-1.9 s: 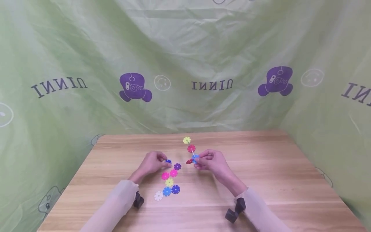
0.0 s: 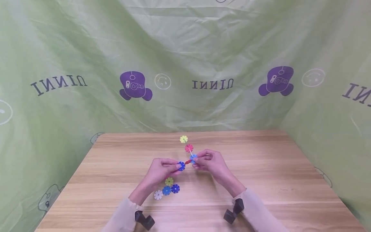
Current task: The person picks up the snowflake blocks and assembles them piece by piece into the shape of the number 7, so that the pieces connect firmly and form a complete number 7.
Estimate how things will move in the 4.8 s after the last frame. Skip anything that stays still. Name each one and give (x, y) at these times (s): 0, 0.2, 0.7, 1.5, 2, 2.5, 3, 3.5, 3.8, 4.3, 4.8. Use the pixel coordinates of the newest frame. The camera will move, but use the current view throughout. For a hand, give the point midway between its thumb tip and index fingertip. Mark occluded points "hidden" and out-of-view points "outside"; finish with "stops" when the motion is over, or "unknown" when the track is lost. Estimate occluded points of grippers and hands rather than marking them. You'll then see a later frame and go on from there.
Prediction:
multicolored snowflake block chain: (193, 157) (193, 157) (193, 157) (191, 156) (194, 156) (200, 154) (205, 151) (206, 151) (204, 151) (203, 151) (202, 150)
dark blue snowflake block: (181, 166) (182, 166) (182, 167) (181, 165) (185, 164) (190, 161) (194, 159) (196, 158) (194, 158) stops
left hand: (179, 167) (180, 167) (180, 167) (180, 166) (183, 165) (176, 160) (170, 164) (177, 168) (177, 166) (176, 164) (179, 163)
right hand: (195, 160) (195, 160) (195, 161) (192, 160) (187, 167) (191, 165) (196, 162) (197, 161) (195, 162) stops

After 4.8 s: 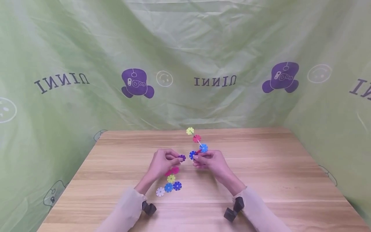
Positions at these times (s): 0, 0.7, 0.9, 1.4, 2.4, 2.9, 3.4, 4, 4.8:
pink snowflake block: (168, 173) (168, 173) (168, 173) (168, 173) (168, 173) (168, 172) (168, 172) (175, 165) (181, 164)
left hand: (180, 161) (185, 164) (185, 164) (185, 164) (172, 169) (167, 173) (168, 176) (172, 166) (179, 164)

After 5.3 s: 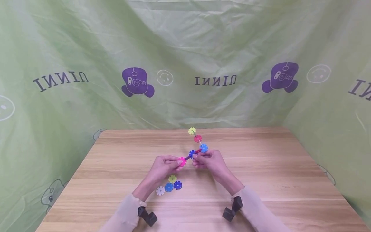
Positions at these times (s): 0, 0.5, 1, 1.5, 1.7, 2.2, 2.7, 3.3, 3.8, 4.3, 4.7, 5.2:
multicolored snowflake block chain: (204, 148) (205, 148) (205, 147) (207, 146) (208, 145) (214, 143) stops
dark blue snowflake block: (192, 154) (193, 154) (193, 154) (197, 153) (198, 152) (204, 150) stops
purple snowflake block: (187, 158) (188, 158) (188, 157) (191, 156) (192, 156) (198, 154) stops
pink snowflake block: (183, 162) (183, 161) (184, 161) (186, 159) (187, 159) (193, 156) stops
pink snowflake block: (175, 169) (175, 169) (175, 169) (175, 169) (175, 169) (175, 169) (176, 169) (175, 168) (185, 161) stops
left hand: (181, 163) (182, 162) (182, 163) (185, 161) (186, 161) (172, 167) (176, 171) (175, 170) (183, 164) (184, 163) (187, 165) (188, 164)
right hand: (194, 158) (194, 158) (194, 158) (189, 163) (189, 163) (195, 160) stops

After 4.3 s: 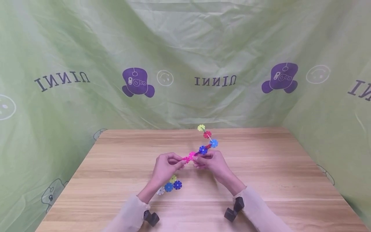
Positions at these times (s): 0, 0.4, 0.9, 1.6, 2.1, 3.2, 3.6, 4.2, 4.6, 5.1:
yellow snowflake block: (173, 179) (173, 179) (173, 179) (173, 179) (173, 177) (175, 175) (182, 167) (183, 163) stops
left hand: (183, 163) (186, 165) (188, 164) (181, 167) (172, 181) (173, 178) (180, 170) (182, 166) stops

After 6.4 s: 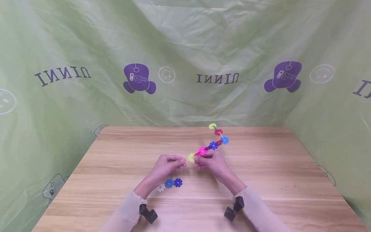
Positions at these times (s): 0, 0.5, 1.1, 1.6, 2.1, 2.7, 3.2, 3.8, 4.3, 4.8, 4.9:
dark blue snowflake block: (178, 182) (178, 182) (179, 182) (185, 167) (188, 164) (189, 163) (189, 162) (188, 159) stops
left hand: (185, 163) (178, 184) (178, 185) (183, 170) (187, 168) (188, 167) (188, 166) (187, 164) (189, 162) (182, 170) (177, 177)

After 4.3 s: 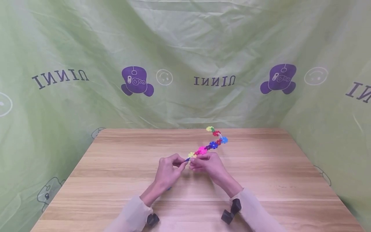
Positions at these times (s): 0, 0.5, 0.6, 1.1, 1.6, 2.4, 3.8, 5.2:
light blue snowflake block: (168, 186) (168, 186) (168, 186) (168, 186) (179, 176) (182, 166) (184, 161) (185, 161)
left hand: (187, 164) (180, 172) (175, 178) (167, 189) (177, 176) (181, 166) (183, 162) (159, 192)

